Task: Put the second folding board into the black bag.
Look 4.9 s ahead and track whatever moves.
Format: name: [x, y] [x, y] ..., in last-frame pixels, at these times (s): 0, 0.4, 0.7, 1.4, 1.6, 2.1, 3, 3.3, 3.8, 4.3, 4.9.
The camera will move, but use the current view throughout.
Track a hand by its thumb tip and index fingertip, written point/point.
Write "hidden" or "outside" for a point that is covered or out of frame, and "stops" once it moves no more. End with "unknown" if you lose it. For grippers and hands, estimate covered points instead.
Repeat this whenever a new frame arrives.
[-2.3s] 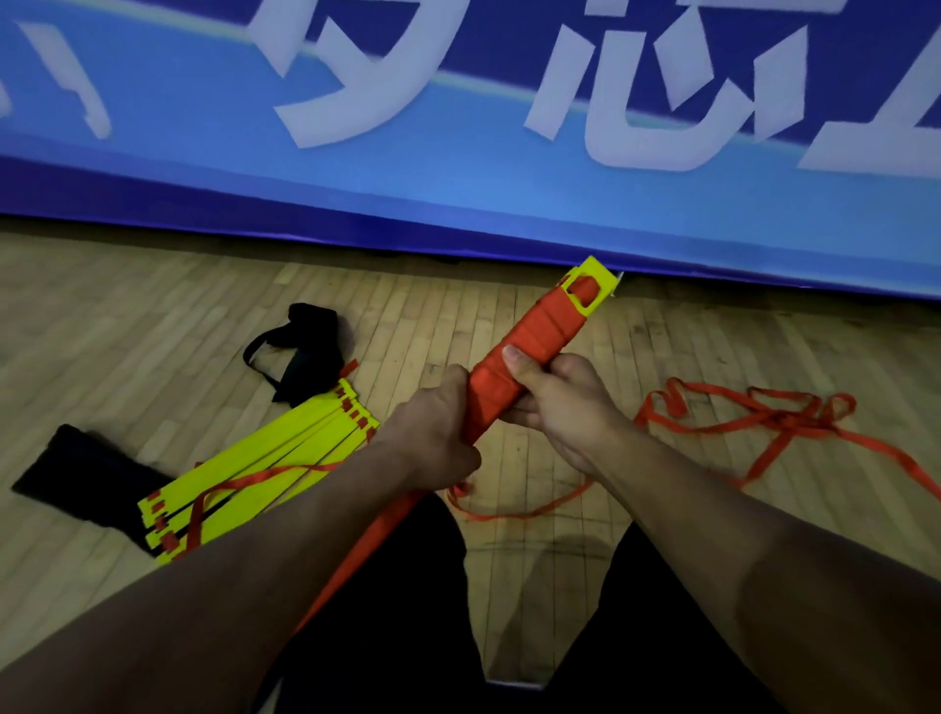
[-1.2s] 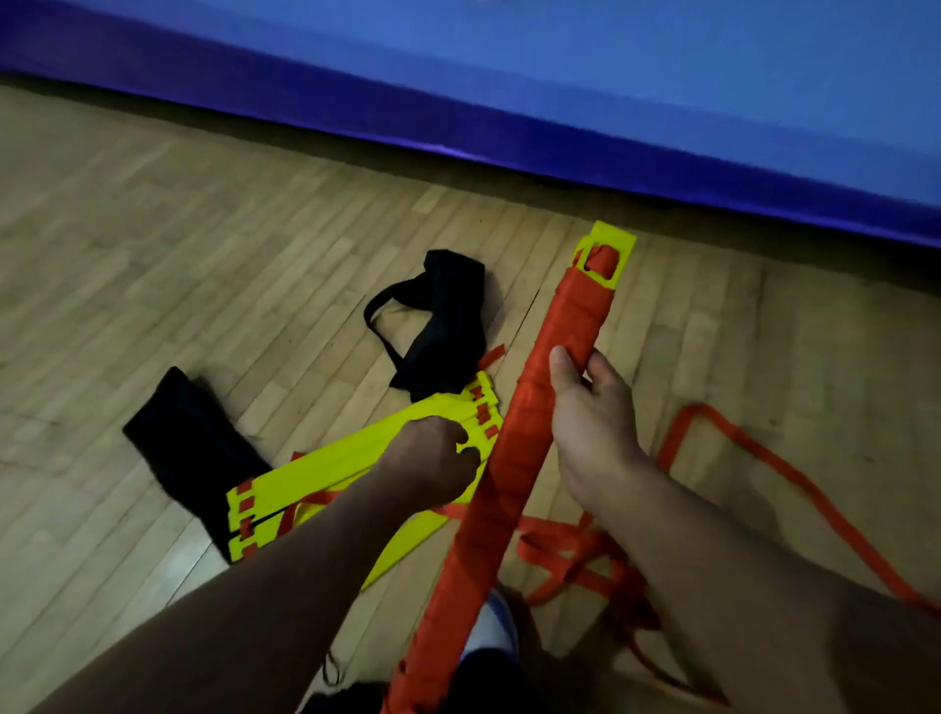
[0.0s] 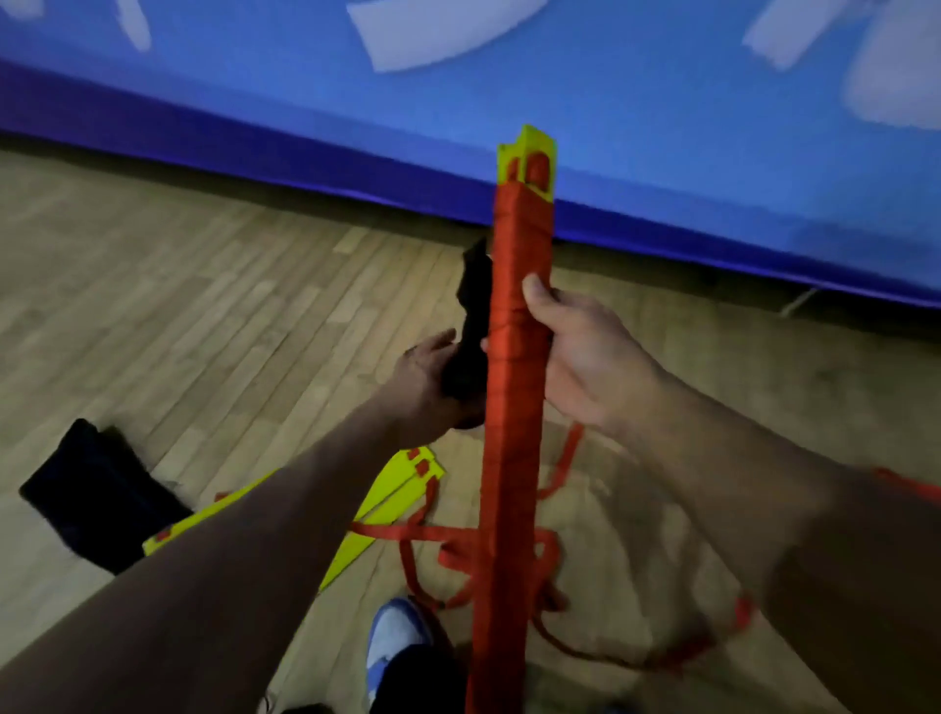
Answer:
yellow folding board fully wrapped in red strap: [510, 456] outside [808, 683] [737, 678] [768, 672] [762, 681] outside outside outside outside outside
black fabric bag with strap: [470, 339] [693, 610] [752, 617] [689, 561] [667, 546] [650, 561] [622, 576] [613, 566] [611, 570] [604, 555] [629, 544]
left hand: [478, 406]/[480, 359] [773, 387]/[814, 413] outside/[764, 707] [717, 616]/[708, 572] [653, 487]/[656, 509] [674, 476]/[650, 512] [615, 425]/[596, 480] [578, 417]/[573, 477] [580, 428]/[569, 459] [579, 450]/[596, 471] [592, 449]/[557, 484]
right hand: [524, 282]/[495, 301] [815, 498]/[770, 537] [884, 455]/[795, 462] [759, 500]/[720, 503] [772, 492]/[739, 507] [732, 510]/[702, 517] [662, 591]/[650, 592] [658, 593]/[653, 583] [646, 640]/[625, 578] [653, 678]/[625, 549] [671, 692]/[641, 615]

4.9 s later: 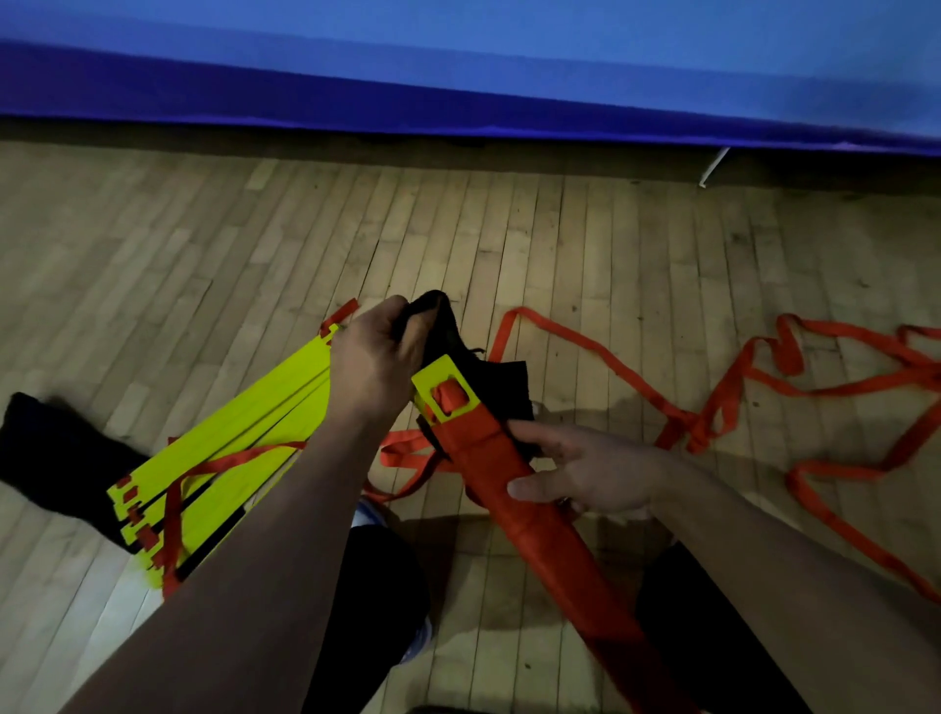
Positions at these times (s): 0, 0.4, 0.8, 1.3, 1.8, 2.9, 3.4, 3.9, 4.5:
yellow folding board fully wrapped in red strap: [551, 545] [563, 517] [585, 483] [562, 496] [603, 523] [483, 519] [528, 506] [86, 275] hidden
black fabric bag with strap: [478, 386] [436, 403] [424, 395] [436, 412] [481, 382] [530, 352] [465, 344] outside outside
left hand: [422, 302]/[405, 343] [405, 304]/[400, 334] [351, 311]/[355, 321] [426, 316]/[443, 325] [506, 380]/[518, 389] [540, 378]/[526, 399] [458, 353]/[470, 372] outside outside
right hand: [505, 490]/[478, 436] [519, 449]/[498, 406] [550, 405]/[517, 388] [522, 426]/[495, 437] [526, 419]/[543, 376] [554, 362]/[550, 369] [474, 376]/[488, 393] [76, 171]/[57, 241] outside

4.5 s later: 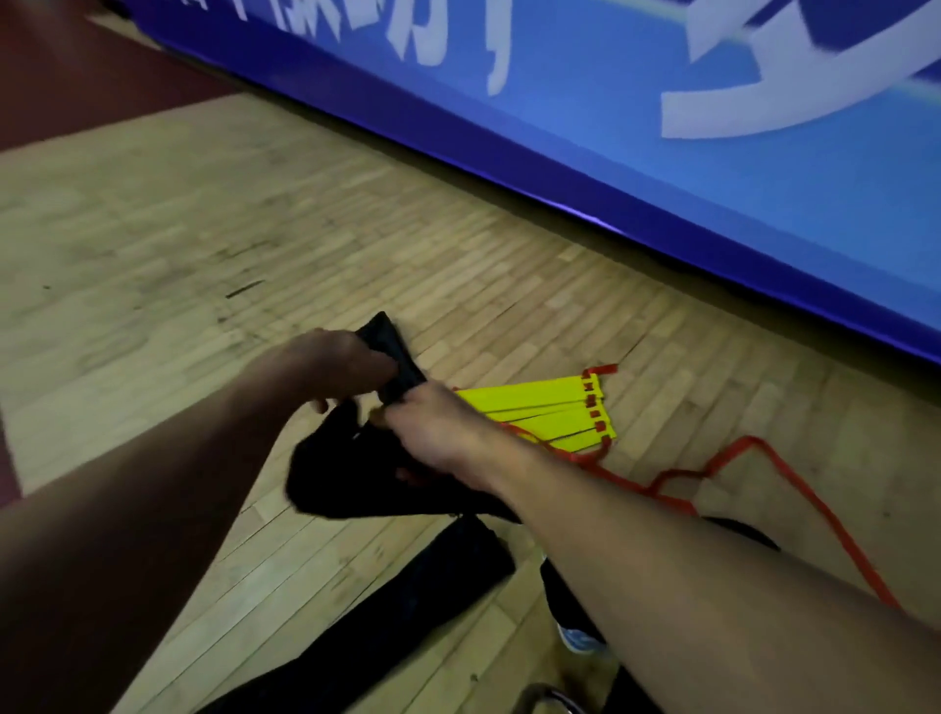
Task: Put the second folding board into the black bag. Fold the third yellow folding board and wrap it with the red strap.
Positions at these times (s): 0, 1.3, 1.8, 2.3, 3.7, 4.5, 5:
black fabric bag with strap: [375, 471] hidden [452, 495] [452, 495] hidden hidden hidden
yellow slatted folding board with long red strap: [522, 412] [522, 412] [526, 410] [561, 416] outside outside outside
left hand: [384, 361]/[367, 388] [556, 479]/[551, 477] [520, 427]/[494, 384] [552, 437]/[552, 420] [937, 486]/outside [906, 487]/[908, 481] [914, 500]/[932, 485]
right hand: [374, 424]/[373, 444] [580, 463]/[594, 488] [543, 428]/[536, 454] [550, 446]/[547, 454] outside/[891, 489] outside/[921, 464] outside/[917, 468]

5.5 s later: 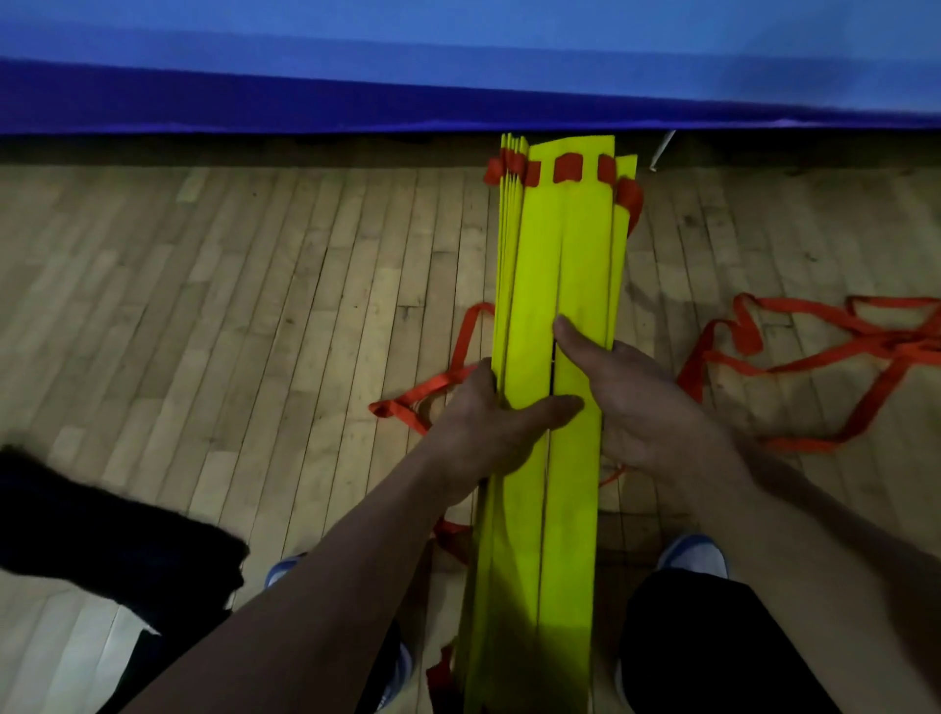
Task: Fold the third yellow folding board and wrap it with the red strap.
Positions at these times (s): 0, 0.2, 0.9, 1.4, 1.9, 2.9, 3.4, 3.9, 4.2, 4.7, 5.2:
yellow slatted folding board with long red strap: [547, 420] [552, 412] [544, 408] [555, 397] [521, 411] [503, 438] [497, 391] [470, 377] [469, 373] [433, 382] [332, 408]
left hand: [580, 405]/[546, 363] [561, 392]/[543, 344] [565, 385]/[566, 371] [577, 389]/[575, 375] [556, 404]/[557, 371] [511, 374]/[508, 391] unknown
right hand: [557, 317]/[529, 334] [558, 313]/[549, 324] [531, 332]/[522, 343] [557, 308]/[547, 342] [562, 306]/[575, 318] [469, 409]/[484, 452] [556, 285]/[493, 349] [518, 333]/[485, 365] [615, 252]/[583, 290] [482, 363]/[495, 309] [539, 407]/[520, 386]

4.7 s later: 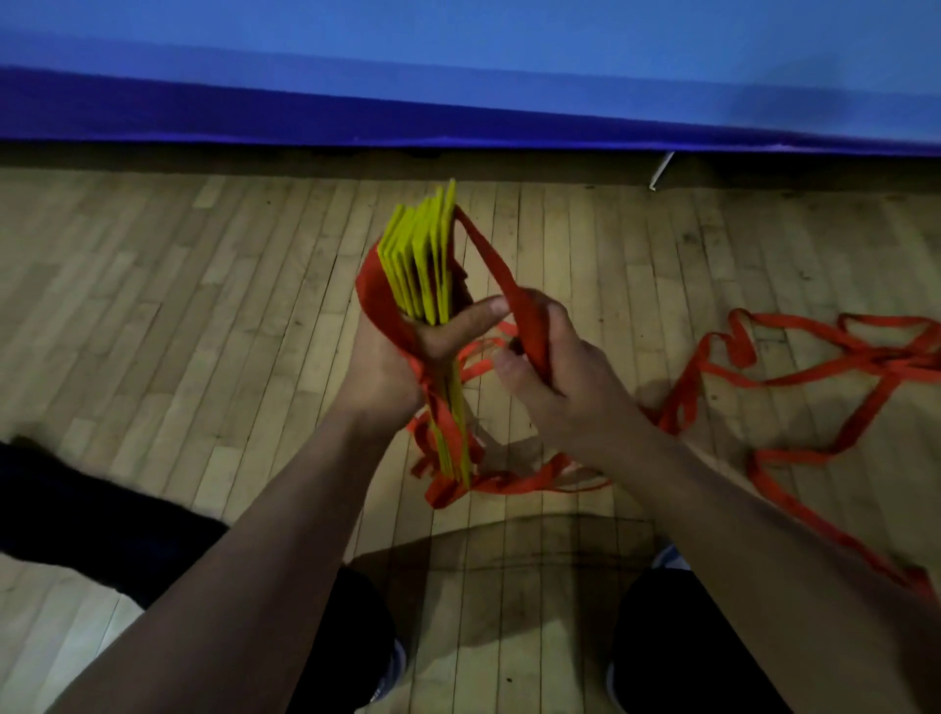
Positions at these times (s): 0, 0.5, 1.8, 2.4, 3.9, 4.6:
yellow slatted folding board with long red strap: [440, 365] [361, 362] hidden hidden outside outside
right hand: [485, 352]/[498, 306] [534, 379]/[518, 364] outside/[483, 578] outside/[514, 547] unknown

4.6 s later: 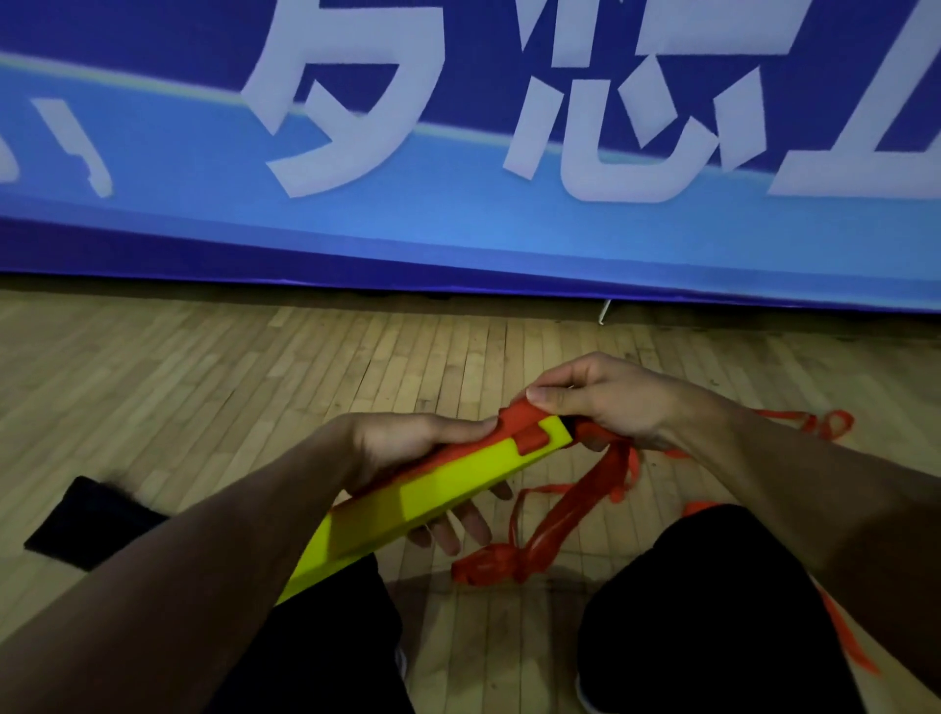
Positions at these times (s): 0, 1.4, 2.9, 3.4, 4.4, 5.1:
yellow slatted folding board with long red strap: [375, 518] [379, 517] [399, 504] [383, 507] [394, 505] [456, 442]
left hand: [507, 427]/[499, 501] [521, 421]/[501, 381] [486, 374]/[525, 450] [513, 406]/[498, 415] [508, 404]/[504, 415] [511, 428]/[482, 366]
right hand: [521, 390]/[511, 410] [503, 372]/[507, 413] [511, 355]/[502, 397] [495, 360]/[495, 398] [474, 349]/[484, 382] [485, 336]/[492, 375]

